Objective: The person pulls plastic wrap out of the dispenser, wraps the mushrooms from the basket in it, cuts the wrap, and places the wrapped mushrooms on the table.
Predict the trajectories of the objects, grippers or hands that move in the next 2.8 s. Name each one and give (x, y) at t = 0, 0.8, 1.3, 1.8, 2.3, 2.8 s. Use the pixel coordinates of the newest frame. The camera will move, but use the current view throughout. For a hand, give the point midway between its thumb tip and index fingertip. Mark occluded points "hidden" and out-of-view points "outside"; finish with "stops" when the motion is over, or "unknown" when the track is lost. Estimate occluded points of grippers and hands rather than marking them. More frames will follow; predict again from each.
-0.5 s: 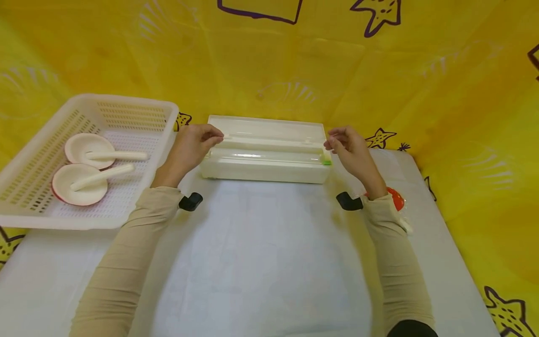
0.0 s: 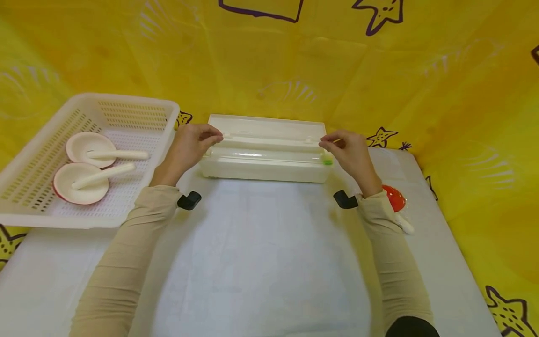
clear plastic wrap: (269, 148) (271, 140) (272, 137) (272, 131) (274, 123) (275, 117)
left hand: (217, 137) (217, 125) (215, 117) (214, 103) (209, 84) (202, 70)
right hand: (320, 142) (322, 130) (326, 122) (333, 110) (343, 94) (354, 83)

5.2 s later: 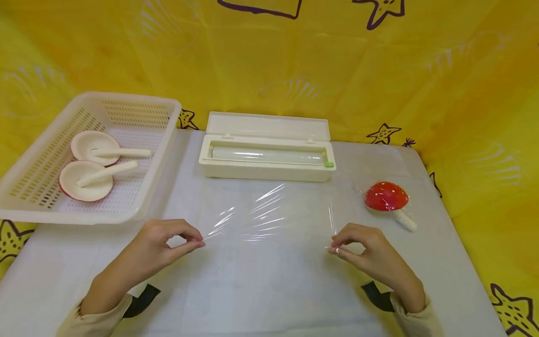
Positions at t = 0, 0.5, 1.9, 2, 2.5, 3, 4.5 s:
left hand: (199, 249) (203, 256) (144, 214) (134, 207) (88, 190) (68, 177) (59, 175)
right hand: (331, 254) (321, 256) stops

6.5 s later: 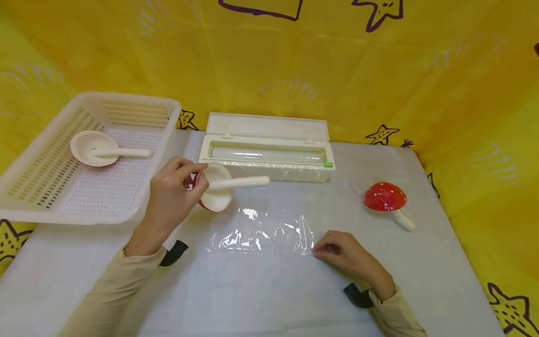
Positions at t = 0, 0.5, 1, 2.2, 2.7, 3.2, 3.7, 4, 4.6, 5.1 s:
clear plastic wrap: (264, 214) (264, 214) (265, 214) (264, 213) (264, 214) (265, 212) (264, 201) (264, 196) (266, 187) (264, 181)
red-capped toy mushroom with white stem: (223, 185) (251, 195) (253, 199) (250, 198) (250, 198) (250, 198) (249, 193) (248, 189) (247, 185) (248, 180)
left hand: (198, 170) (233, 180) (239, 183) (215, 225) (209, 247) (204, 239) (200, 217) (200, 203) (202, 176) (209, 162)
right hand: (312, 258) (313, 257) (312, 257) (311, 257) (312, 258) (313, 257) (316, 237) (317, 221) (317, 190) (310, 171)

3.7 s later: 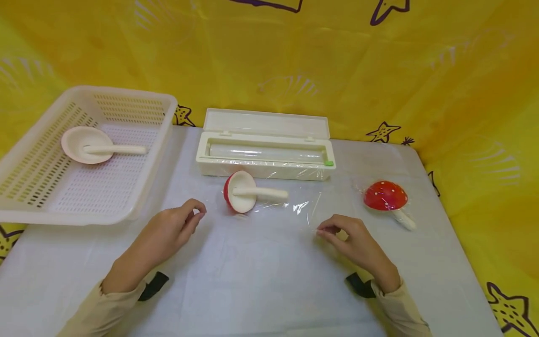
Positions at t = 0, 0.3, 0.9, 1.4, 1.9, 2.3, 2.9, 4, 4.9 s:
clear plastic wrap: (264, 201) (264, 195) (265, 187) (263, 180) (263, 184) (263, 188) (264, 188) (263, 188) (267, 184)
red-capped toy mushroom with white stem: (248, 192) (247, 188) (246, 184) (247, 179) (246, 184) (248, 188) (249, 188) (250, 189) (254, 184)
left hand: (198, 217) (198, 203) (200, 176) (207, 161) (216, 169) (220, 176) (219, 177) (222, 179) (228, 176)
right hand: (316, 238) (318, 221) (317, 189) (310, 170) (300, 175) (290, 186) (299, 182) (279, 195) (290, 189)

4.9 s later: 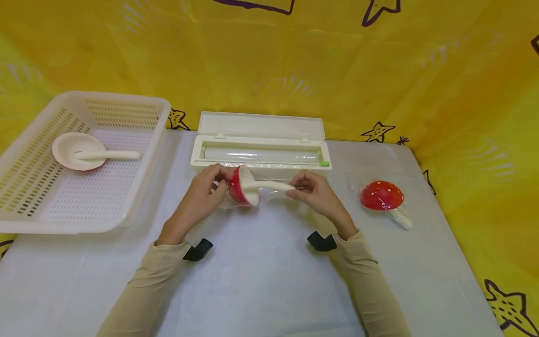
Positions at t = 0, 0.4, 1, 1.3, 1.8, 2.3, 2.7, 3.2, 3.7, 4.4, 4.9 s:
clear plastic wrap: (263, 186) (264, 183) (265, 182) (264, 182) (265, 179) (265, 178) (269, 168) (269, 161) (270, 155) (271, 148) (271, 142)
red-capped toy mushroom with white stem: (250, 186) (251, 180) (251, 178) (251, 179) (251, 177) (251, 177) (254, 167) (254, 159) (254, 150) (254, 143) (254, 136)
left hand: (223, 179) (238, 185) (241, 180) (241, 180) (242, 179) (243, 177) (246, 170) (248, 159) (249, 148) (247, 141) (247, 133)
right hand: (287, 191) (287, 185) (285, 187) (285, 186) (283, 187) (284, 185) (289, 172) (286, 171) (288, 154) (289, 145) (290, 136)

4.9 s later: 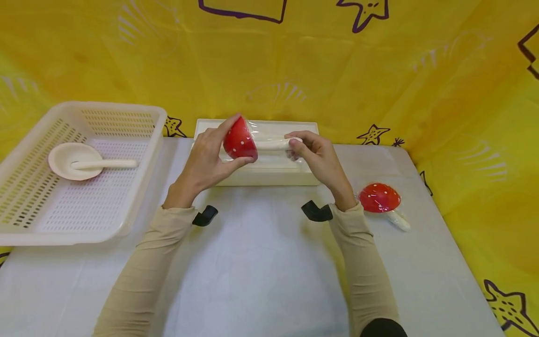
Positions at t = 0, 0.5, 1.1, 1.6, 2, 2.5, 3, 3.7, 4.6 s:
clear plastic wrap: (267, 147) (268, 146) (269, 144) (270, 149) (270, 171) (267, 190) (267, 194) (271, 195) (271, 195)
red-capped toy mushroom with white stem: (249, 141) (249, 140) (248, 134) (248, 140) (252, 167) (251, 192) (253, 197) stops
left hand: (242, 139) (242, 137) (241, 133) (239, 136) (242, 161) (236, 176) (237, 186) (242, 186) (228, 191)
right hand: (285, 141) (286, 138) (288, 134) (293, 138) (289, 165) (280, 187) (278, 196) (278, 200) (281, 199)

